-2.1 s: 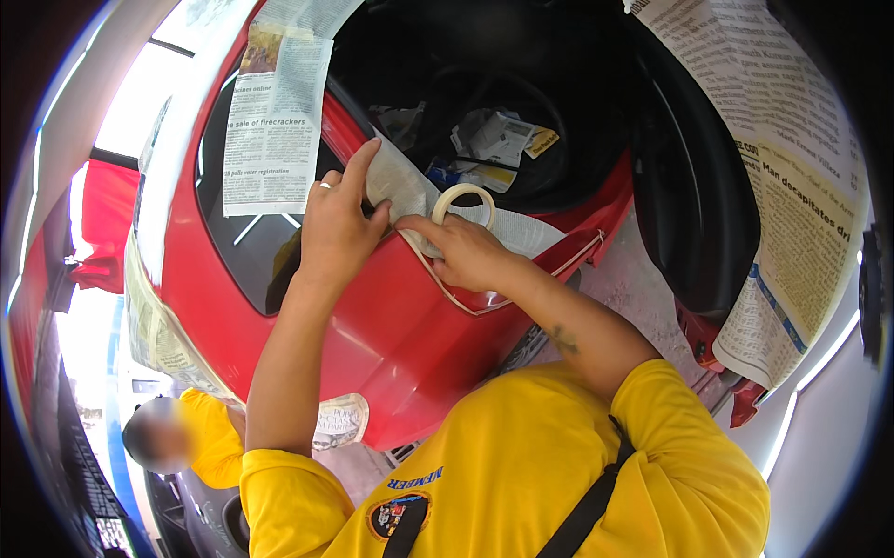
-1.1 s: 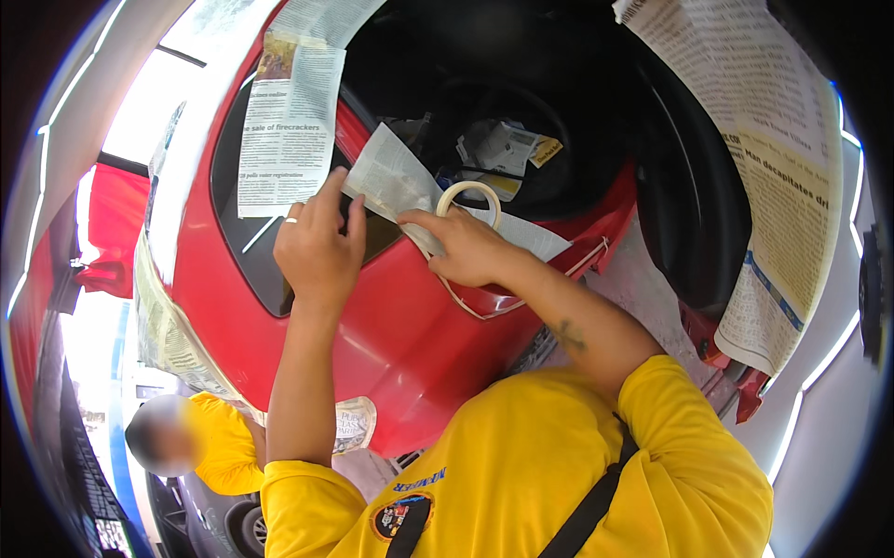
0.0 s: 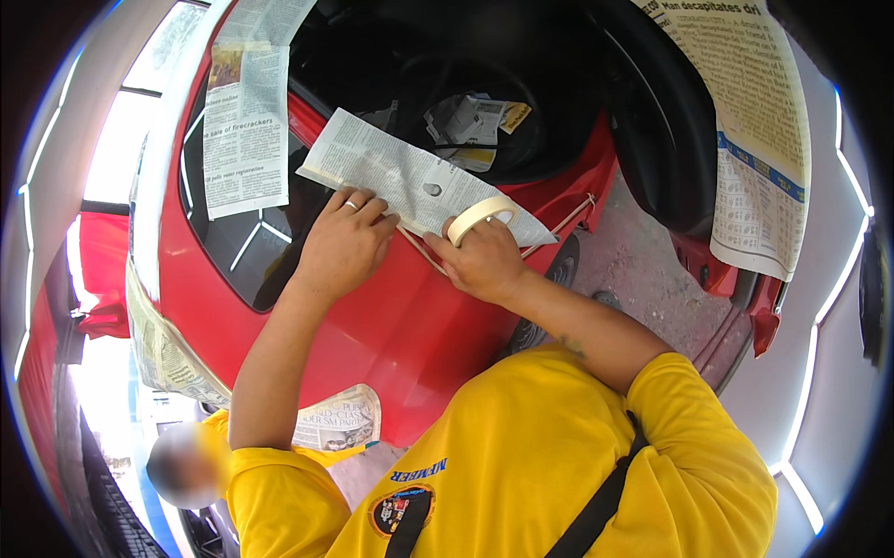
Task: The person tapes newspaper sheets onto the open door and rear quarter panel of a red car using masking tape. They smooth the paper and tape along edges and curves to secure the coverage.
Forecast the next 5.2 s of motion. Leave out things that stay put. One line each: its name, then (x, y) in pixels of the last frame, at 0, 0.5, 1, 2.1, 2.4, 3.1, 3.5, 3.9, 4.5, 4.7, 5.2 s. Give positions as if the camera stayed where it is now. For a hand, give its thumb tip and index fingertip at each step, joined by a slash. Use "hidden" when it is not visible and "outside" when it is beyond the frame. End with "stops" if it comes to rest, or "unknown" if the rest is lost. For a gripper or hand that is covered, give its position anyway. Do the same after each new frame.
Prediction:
masking tape roll: (481, 219) (480, 221) (468, 224) (565, 255) (590, 225) (507, 261) (499, 260) (496, 255) (489, 253) (503, 259) (491, 256)
newspaper strip with small portrait: (416, 181) (417, 186) (418, 188) (423, 188) (423, 192) (428, 198) (433, 202) stops
left hand: (381, 237)/(391, 216) (383, 236)/(388, 217) (384, 239)/(396, 218) (404, 265)/(412, 239) (406, 267)/(412, 240) (403, 262)/(410, 241) (402, 261)/(411, 240) (401, 260)/(410, 240) (416, 272)/(423, 254) (416, 272)/(425, 257) (422, 279)/(432, 263)
right hand: (450, 259)/(431, 239) (439, 262)/(426, 243) (431, 269)/(421, 242) (504, 258)/(525, 216) (535, 279)/(535, 255) (452, 274)/(455, 264) (461, 281)/(443, 265) (455, 284)/(441, 266) (454, 280)/(438, 262) (463, 287)/(445, 269) (466, 283)/(444, 265)

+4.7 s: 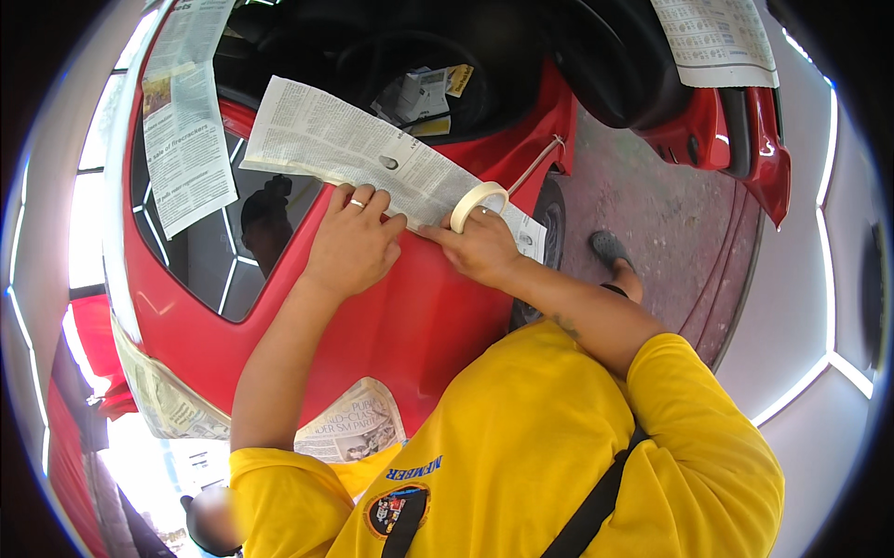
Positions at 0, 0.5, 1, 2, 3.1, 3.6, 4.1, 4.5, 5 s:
masking tape roll: (479, 206) (466, 208) (489, 214) (513, 221) (533, 216) (519, 208) (507, 200) (506, 191) (512, 181)
newspaper strip with small portrait: (391, 166) (391, 166) (392, 169) (393, 172) (387, 166) (433, 199) (397, 206) stops
left hand: (390, 241)/(396, 223) (398, 248)/(405, 229) (407, 257)/(412, 235) (432, 271)/(434, 239) (464, 211)/(477, 185) (425, 180)/(428, 174) (448, 266)/(450, 246) (452, 265)/(447, 245) (455, 271)/(448, 243)
right hand: (446, 247)/(421, 234) (448, 243)/(420, 231) (471, 251)/(442, 240) (494, 253)/(465, 246) (510, 244)/(479, 236) (504, 236)/(474, 232) (499, 232)/(470, 231) (497, 225)/(470, 223) (506, 214)/(476, 217)

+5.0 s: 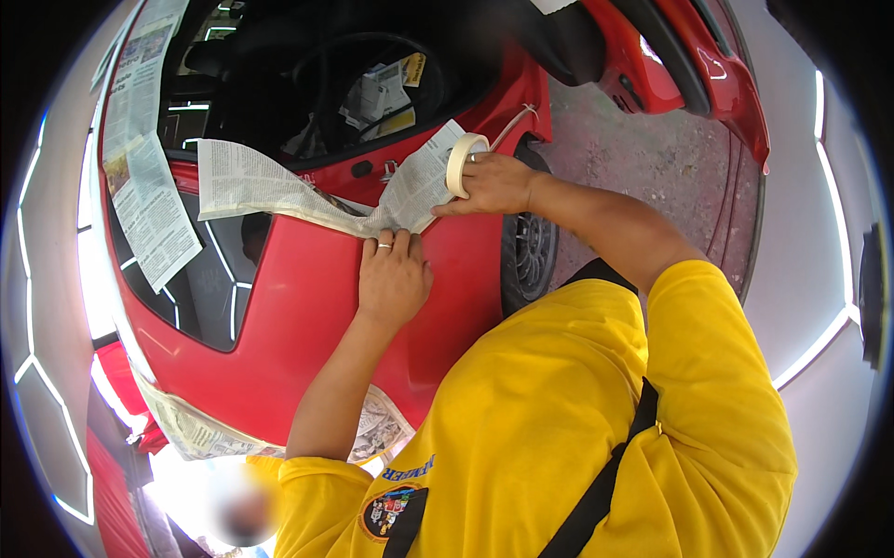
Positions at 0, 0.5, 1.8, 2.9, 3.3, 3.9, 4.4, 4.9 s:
masking tape roll: (467, 165) (480, 169) (488, 192) hidden hidden hidden (471, 141) (429, 146)
newspaper strip with small portrait: (355, 218) (342, 205) (365, 217) (396, 222) (418, 176) (396, 187) (393, 211) (378, 207)
left hand: (424, 266)/(413, 240) (422, 212)/(423, 185) (405, 174)/(402, 157) (423, 253)/(408, 236) (416, 249)/(404, 236) (410, 249)/(397, 236) (412, 232)/(394, 229) (407, 224)/(397, 229)
right hand: (467, 199)/(436, 209) (476, 205)/(452, 205) (441, 219)/(444, 196) (474, 205)/(457, 191) (431, 164)/(412, 153) (461, 122)/(450, 108) (449, 184)/(441, 187) (428, 197)/(415, 194)

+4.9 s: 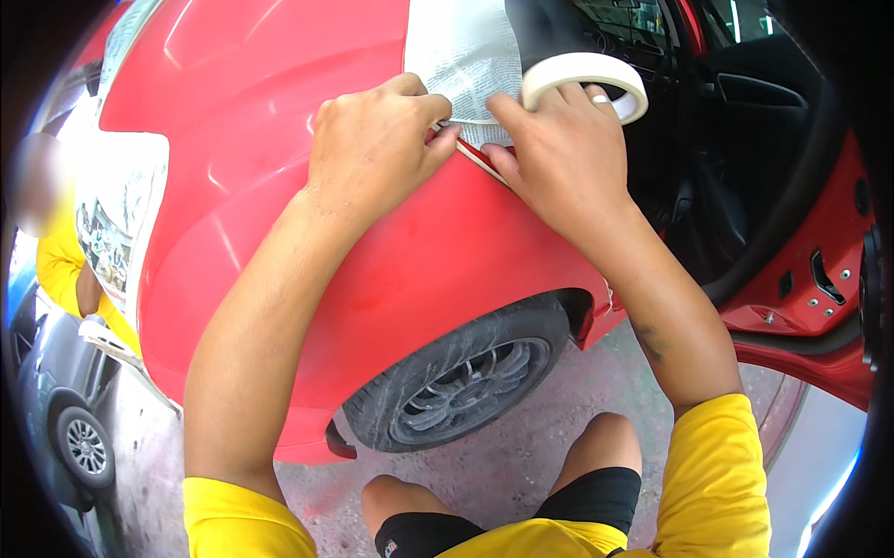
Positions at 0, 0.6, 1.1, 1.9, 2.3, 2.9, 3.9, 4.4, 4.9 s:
masking tape roll: (585, 89) (554, 70) (565, 136) (578, 152) (584, 173) (605, 184) (613, 210) (602, 207) (599, 201)
newspaper strip with small portrait: (464, 63) (451, 67) (467, 75) (465, 83) (471, 83) (471, 86) (469, 94) stops
left hand: (447, 126)/(432, 120) (434, 125)/(431, 117) (407, 123)/(418, 115) (415, 141)/(430, 132) (403, 146)/(426, 133) (436, 171)/(455, 145) (431, 167)/(452, 143) (428, 168)/(448, 144) (435, 180)/(467, 150)
right hand: (501, 143)/(502, 111) (494, 118)/(484, 106) (496, 161)/(468, 143) (505, 182)/(481, 162) (520, 188)/(496, 167) (538, 197)/(517, 172) (547, 219)/(536, 207) (542, 217)/(529, 202) (541, 212)/(530, 197)

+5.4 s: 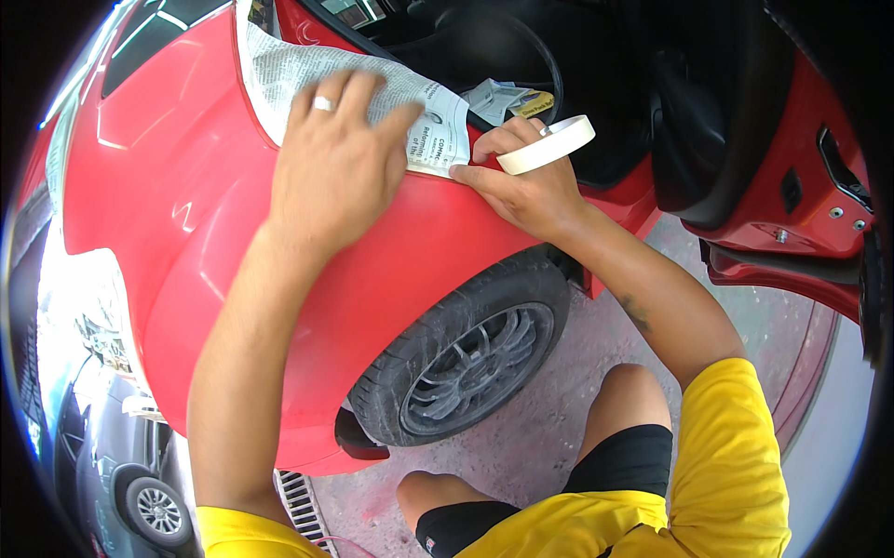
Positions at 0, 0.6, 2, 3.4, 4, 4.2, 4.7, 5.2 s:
masking tape roll: (545, 145) (530, 154) (541, 289) (531, 424) (547, 327) (604, 246) (614, 162) (508, 115)
newspaper strip with small portrait: (300, 81) (394, 112) (323, 102) (323, 102) (323, 102) (323, 102) (313, 101) (305, 100)
short piece of masking tape: hidden hidden hidden hidden (532, 350) (519, 278) (543, 138) (454, 132)
left hand: (391, 138)/(413, 104) (369, 64)/(388, 54) (396, 257)/(390, 220) (519, 427)/(515, 417) (514, 362)/(507, 365) (502, 304)/(487, 308) (422, 184)/(428, 154) (429, 177)/(425, 161)
right hand: (476, 183)/(462, 174) (472, 184)/(455, 172) (540, 322)/(571, 228) (532, 448)/(509, 391) (563, 316)/(563, 299) (585, 251)/(580, 239) (556, 129)/(547, 135) (440, 139)/(442, 144)

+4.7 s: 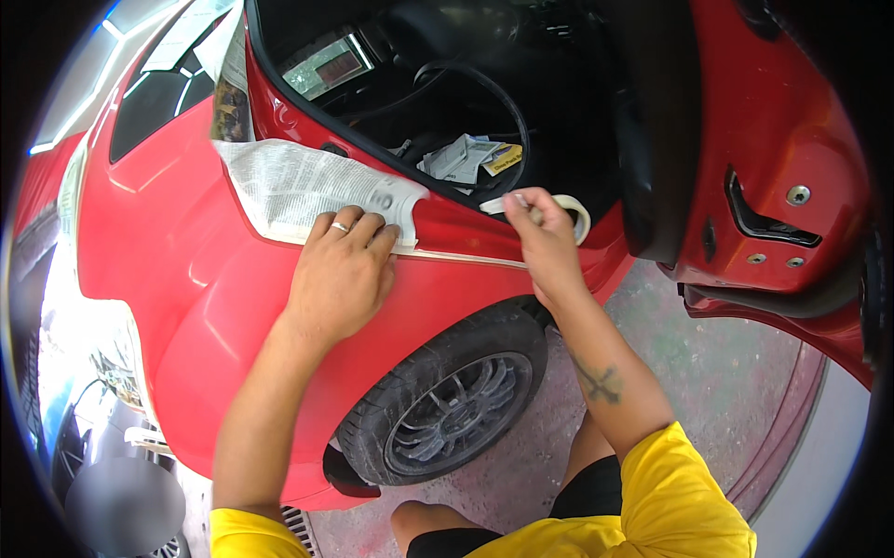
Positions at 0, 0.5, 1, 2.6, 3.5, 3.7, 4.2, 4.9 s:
masking tape roll: (564, 220) (470, 181) (475, 190) (572, 288) hidden hidden (779, 392) (102, 209)
newspaper strip with small portrait: (293, 181) (289, 177) (287, 176) (310, 155) stops
short piece of masking tape: (496, 205) (421, 201) (414, 208) hidden hidden hidden hidden hidden
red car door with black inner panel: (712, 133) (712, 133) (712, 133) (712, 133) (760, 122) (748, 102) hidden hidden
left hand: (385, 259)/(390, 231) (392, 251)/(391, 234) (394, 248)/(393, 230) (468, 437)/(466, 429) (536, 460)/(539, 448) (531, 445)/(534, 433) outside (39, 298)/(51, 216)
right hand: (507, 196)/(500, 201) (408, 209)/(412, 213) (405, 215)/(423, 204) (555, 349)/(508, 302) unknown

